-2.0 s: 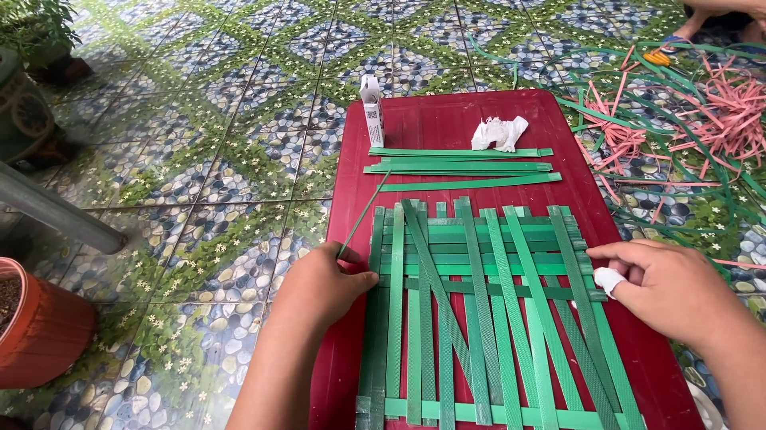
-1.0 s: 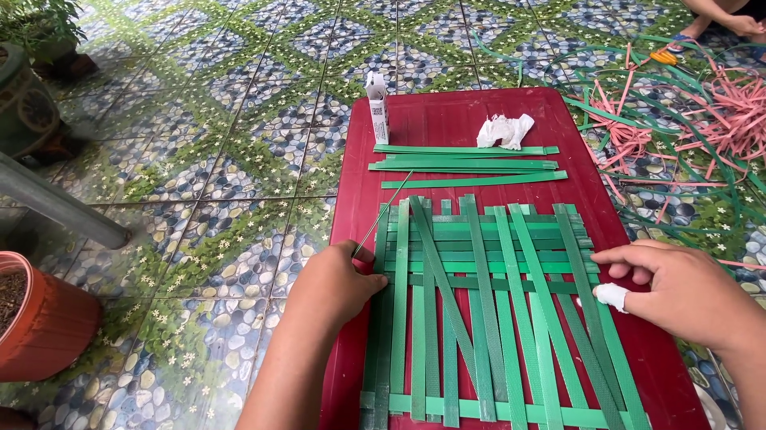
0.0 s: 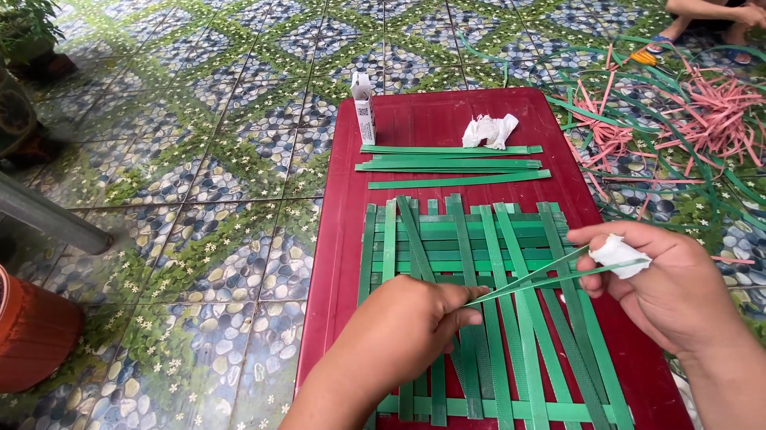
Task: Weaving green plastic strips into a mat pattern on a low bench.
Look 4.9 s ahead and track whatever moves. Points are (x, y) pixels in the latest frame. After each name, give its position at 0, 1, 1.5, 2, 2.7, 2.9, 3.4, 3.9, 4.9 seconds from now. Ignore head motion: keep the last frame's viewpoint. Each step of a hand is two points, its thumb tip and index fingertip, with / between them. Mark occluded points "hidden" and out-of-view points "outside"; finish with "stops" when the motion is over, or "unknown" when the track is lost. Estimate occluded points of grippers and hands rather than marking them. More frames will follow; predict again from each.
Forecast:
light green plastic strip: (539, 282) (642, 255) (728, 284) (718, 285) (706, 285) (705, 285) (692, 283) (669, 282) (639, 283)
green plastic strip: (509, 287) (468, 291) (509, 308) (568, 414) (577, 411) (579, 412) (580, 407) (575, 394) (573, 389)
left hand: (474, 314)/(483, 299) (451, 335)/(451, 283) (507, 336)/(492, 307) (584, 411)/(587, 371) outside/(577, 366) outside/(576, 366) outside/(573, 369) (598, 429)/(564, 350) outside/(556, 355)
right hand: (595, 255)/(575, 234) (765, 196)/(759, 216) outside unknown

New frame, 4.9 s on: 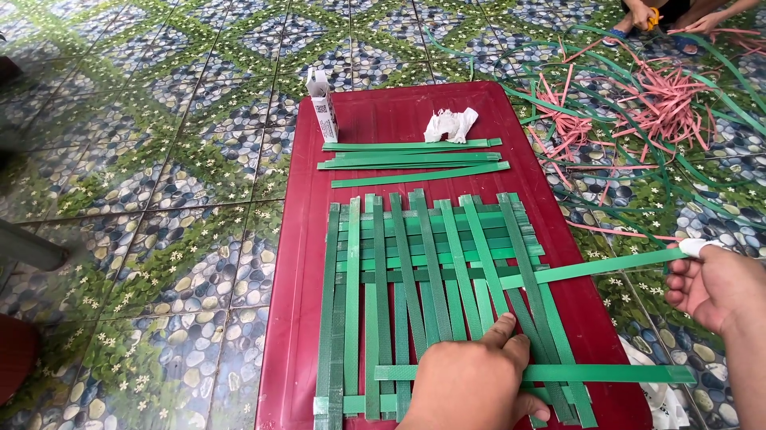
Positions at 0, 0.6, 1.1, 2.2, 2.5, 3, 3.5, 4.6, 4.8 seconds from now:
light green plastic strip: (598, 266) (588, 268) (580, 270) (557, 273) (551, 275) (542, 277) (545, 274) (523, 278) (519, 277)
green plastic strip: (534, 373) (510, 359) (510, 360) (488, 349) (489, 349) (487, 350) (475, 340) (445, 339) (446, 337)
left hand: (546, 413)/(519, 342) (513, 386)/(495, 342) (519, 390)/(493, 347) (491, 391)/(474, 336) (491, 392)/(473, 334) (490, 390)/(474, 336) (484, 388)/(450, 336) (454, 381)/(424, 347) (450, 380)/(424, 343)
right hand: (695, 254)/(680, 256) (690, 252)/(674, 254) (686, 254)/(668, 252) (660, 257)/(645, 255) (650, 262)/(635, 258) (639, 267)/(624, 263) (646, 263)/(631, 261) (625, 263)/(609, 260) (622, 265)/(605, 259)

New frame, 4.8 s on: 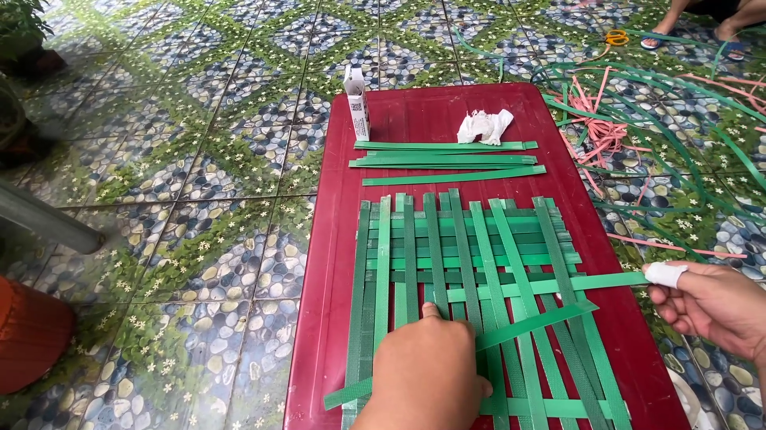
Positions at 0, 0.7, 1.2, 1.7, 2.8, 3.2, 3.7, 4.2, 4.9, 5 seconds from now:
light green plastic strip: (549, 285) (542, 287) (535, 289) (532, 285) (512, 287) (509, 290) (506, 287) (502, 287) stops
green plastic strip: (479, 342) (462, 344) (452, 339) (458, 339) (456, 339) (456, 340) (457, 337) (459, 336) (451, 330) (425, 293)
left hand: (483, 386)/(456, 347) (472, 390)/(435, 347) (466, 381)/(428, 351) (474, 385)/(434, 348) (466, 385)/(432, 347) (465, 383)/(431, 346) (467, 381)/(432, 345) (465, 382)/(435, 346) (465, 369)/(430, 345) (435, 336)/(410, 320)
right hand: (663, 278)/(644, 271) (657, 271)/(645, 270) (650, 276)/(638, 274) (641, 273)/(629, 267) (620, 275)/(615, 268) (617, 292)/(616, 271) (605, 295)/(601, 270) (604, 290)/(602, 276) stops

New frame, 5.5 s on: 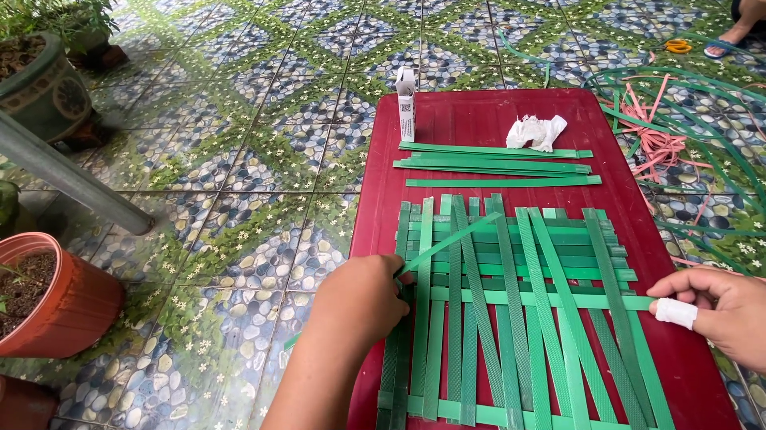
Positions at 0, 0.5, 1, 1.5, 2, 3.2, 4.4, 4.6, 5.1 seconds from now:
green plastic strip: (403, 269) (393, 259) (388, 256) (387, 257) (391, 257) (379, 243) (381, 236) stops
left hand: (386, 306)/(402, 289) (397, 308)/(382, 288) (393, 308)/(380, 293) (400, 309)/(381, 295) (399, 309)/(383, 298) (388, 274)/(398, 271) (390, 269)/(395, 246) stops
right hand: (653, 310)/(651, 296) (651, 314)/(650, 294) (656, 315)/(653, 288) (651, 313)/(647, 285) (651, 316)/(644, 289) (677, 301)/(643, 276) (677, 298)/(645, 268) (675, 296)/(646, 267) (671, 297)/(639, 253)

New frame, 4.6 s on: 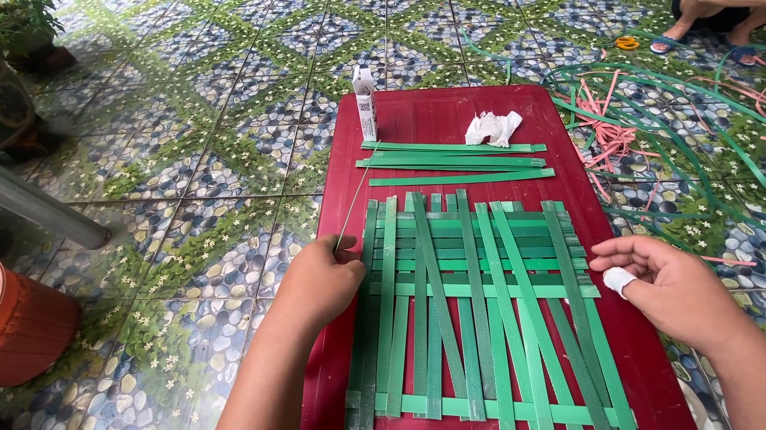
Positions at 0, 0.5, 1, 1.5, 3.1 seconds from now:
green plastic strip: (340, 236) (342, 234) (338, 233) (506, 305) hidden
left hand: (351, 268)/(355, 244) (350, 269)/(355, 242) (347, 257)/(359, 247) (502, 322)/(500, 278) outside/(599, 353)
right hand: (619, 279)/(593, 253) (615, 280)/(586, 240) (628, 271)/(605, 235) (626, 260)/(599, 245) unknown

